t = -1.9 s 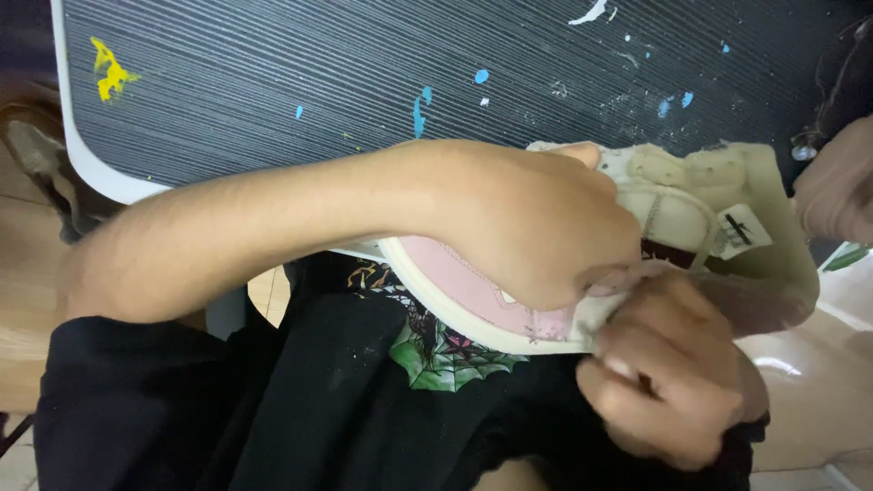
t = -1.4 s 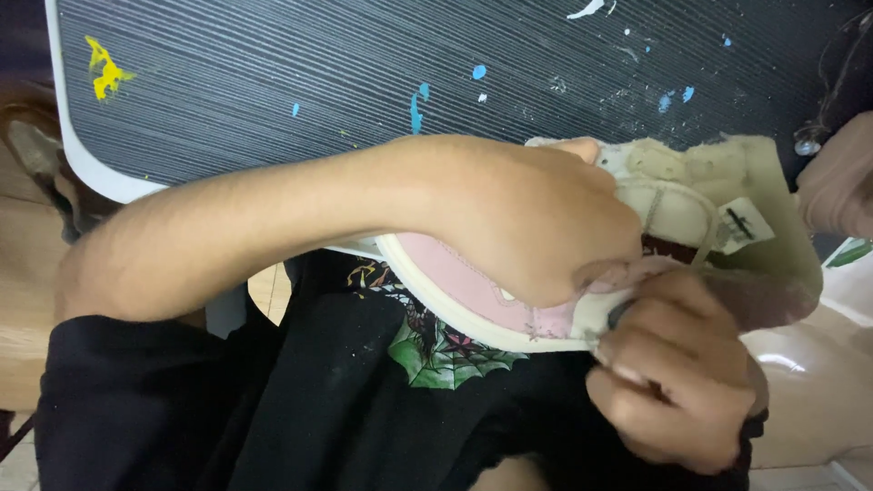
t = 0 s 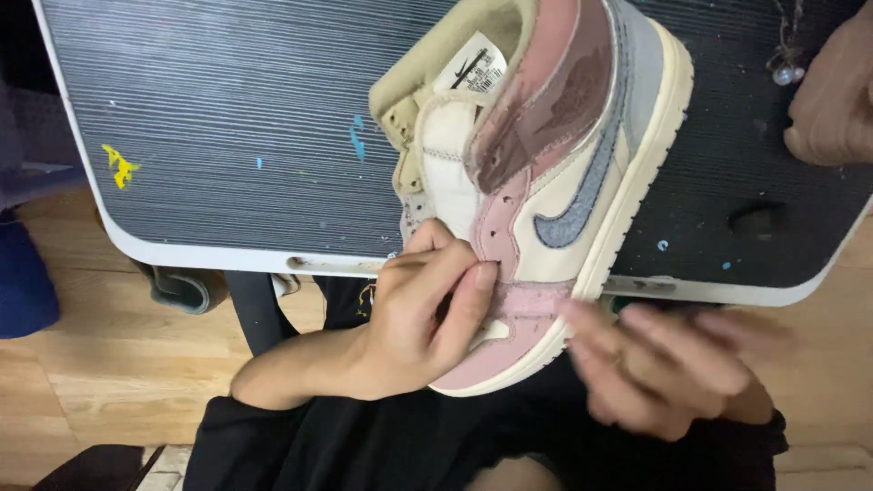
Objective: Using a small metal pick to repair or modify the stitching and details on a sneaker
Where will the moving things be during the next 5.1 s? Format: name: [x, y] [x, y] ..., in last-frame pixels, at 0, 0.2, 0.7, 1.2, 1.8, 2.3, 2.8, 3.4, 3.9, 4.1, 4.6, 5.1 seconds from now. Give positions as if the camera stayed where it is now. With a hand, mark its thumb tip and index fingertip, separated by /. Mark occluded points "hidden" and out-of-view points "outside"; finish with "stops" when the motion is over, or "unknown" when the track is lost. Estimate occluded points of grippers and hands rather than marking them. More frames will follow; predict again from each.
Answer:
pink and cream high-top sneaker: [529, 191] [537, 191] [544, 194] [552, 195] [562, 201] [558, 203] [575, 201] [586, 206] stops
small metal pick: hidden hidden hidden hidden [683, 395] [679, 357] [656, 369] [657, 381] [660, 384] [660, 383] [651, 391] [654, 383]
left hand: [489, 271]/[472, 304] [498, 275]/[478, 305] [500, 276]/[484, 309] [515, 283]/[492, 310] [524, 280]/[493, 307] [562, 337]/[533, 280] [563, 320]/[508, 317] [571, 322]/[537, 324] [572, 323]/[549, 322] [573, 322]/[550, 320] [574, 319]/[558, 314] [575, 321]/[560, 310]
right hand: [577, 411]/[568, 352] [585, 417]/[570, 353] [559, 405]/[551, 338] [593, 402]/[577, 350] [629, 372]/[616, 338] [622, 342]/[655, 342] [625, 358]/[659, 371] [621, 379]/[635, 376] [618, 395]/[621, 377] [619, 393]/[624, 379] [617, 400]/[621, 375] [615, 401]/[621, 382]

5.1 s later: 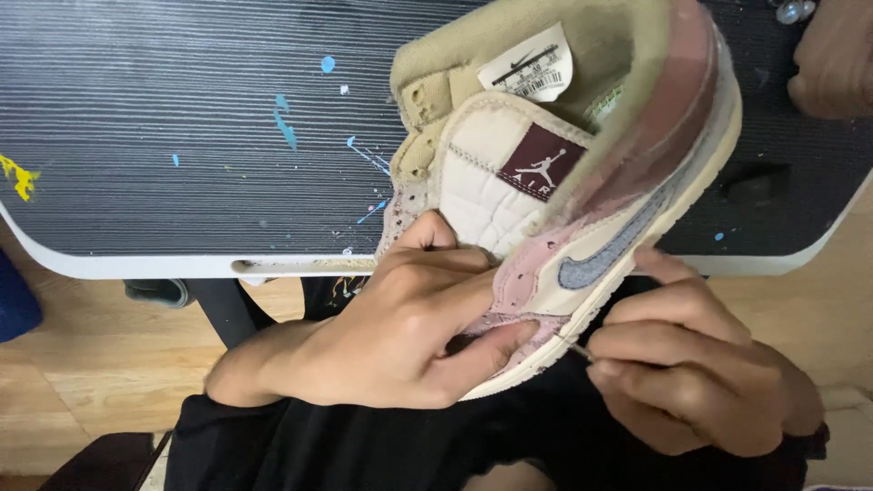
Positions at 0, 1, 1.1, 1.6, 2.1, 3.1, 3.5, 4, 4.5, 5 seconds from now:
pink and cream high-top sneaker: [554, 191] [553, 189] [555, 193] [550, 189] [554, 194] [551, 192] [553, 194] [555, 189] [535, 204] [527, 209]
small metal pick: [633, 382] [636, 380] [628, 391] [629, 388] [632, 391] [625, 386] [621, 407] [632, 377] [634, 373] [618, 380]
left hand: [538, 329]/[522, 316] [533, 330]/[551, 270] [534, 330]/[545, 292] [533, 333]/[548, 282] [531, 330]/[520, 321] [516, 328]/[475, 334] [498, 330]/[474, 334] [477, 336]/[460, 341] [481, 328]/[453, 328] [467, 315]/[440, 327]
right hand: [592, 401]/[597, 384] [597, 376]/[606, 385] [594, 393]/[594, 380] [597, 397]/[594, 376] [595, 413]/[585, 383] [594, 399]/[589, 375] [599, 426]/[578, 398] [565, 387]/[570, 362] [581, 385]/[565, 358] [587, 416]/[546, 369]

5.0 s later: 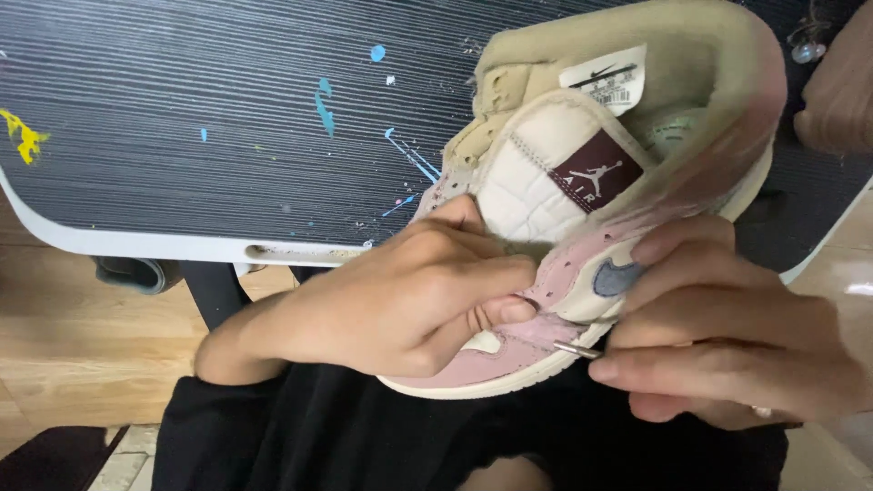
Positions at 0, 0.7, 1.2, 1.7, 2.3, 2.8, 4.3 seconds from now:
pink and cream high-top sneaker: [589, 207] [556, 213] [559, 216] [562, 218] [559, 221] [553, 218] [549, 221]
small metal pick: [660, 379] [634, 380] [645, 382] [631, 388] [623, 389] [630, 387] [634, 387]
left hand: [524, 307]/[485, 319] [517, 284]/[470, 302] [521, 289]/[478, 301] [517, 290]/[502, 310] [521, 295]/[500, 311] [524, 292]/[470, 304] [527, 289]/[462, 300]
right hand: [628, 413]/[586, 366] [627, 419]/[585, 352] [637, 424]/[591, 358] [624, 432]/[584, 361] [611, 429]/[575, 359] [619, 435]/[582, 362] [621, 429]/[582, 367]

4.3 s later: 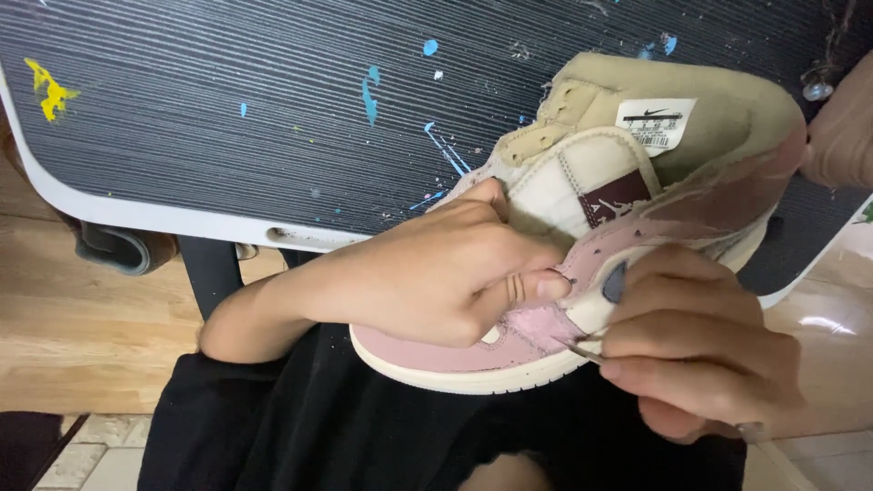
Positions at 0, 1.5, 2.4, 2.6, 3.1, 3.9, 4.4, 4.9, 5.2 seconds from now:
small metal pick: [662, 389] [696, 384] [684, 391] [683, 391] [690, 391] stops
right hand: [648, 428]/[610, 368] [707, 433]/[644, 361] [698, 437]/[637, 373] [690, 439]/[637, 373] [700, 436]/[646, 370] [711, 431]/[653, 370] [702, 431]/[650, 369] [709, 438]/[648, 373] [699, 430]/[649, 369]

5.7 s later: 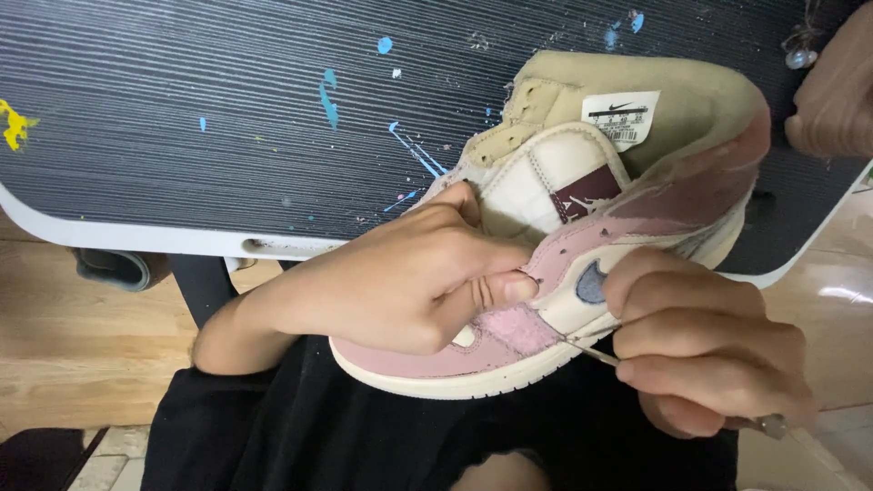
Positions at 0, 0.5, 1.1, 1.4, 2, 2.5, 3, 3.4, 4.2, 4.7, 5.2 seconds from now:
pink and cream high-top sneaker: [562, 225] [563, 226] [563, 228] [561, 227] [565, 226] [559, 229] [537, 238] [538, 237] [556, 251] [576, 246] [575, 243]
small metal pick: [674, 385] [671, 386] [669, 388] [675, 386] [681, 386] [644, 407] [638, 392] [640, 402] [687, 394] stops
left hand: [530, 293]/[465, 305] [533, 297]/[464, 306] [531, 295]/[463, 305] [531, 297]/[464, 306] [532, 296]/[467, 305] [529, 292]/[459, 306] [527, 288]/[454, 312] [532, 290]/[453, 311] [526, 303]/[501, 296] [514, 326]/[574, 245] [484, 286]/[520, 261]
right hand: [678, 431]/[628, 371] [682, 433]/[626, 371] [677, 437]/[625, 374] [655, 422]/[623, 374] [681, 431]/[636, 377] [614, 422]/[599, 383] [617, 395]/[595, 370] [614, 413]/[592, 382] [754, 448]/[645, 375] [724, 443]/[637, 373] [724, 446]/[639, 368]

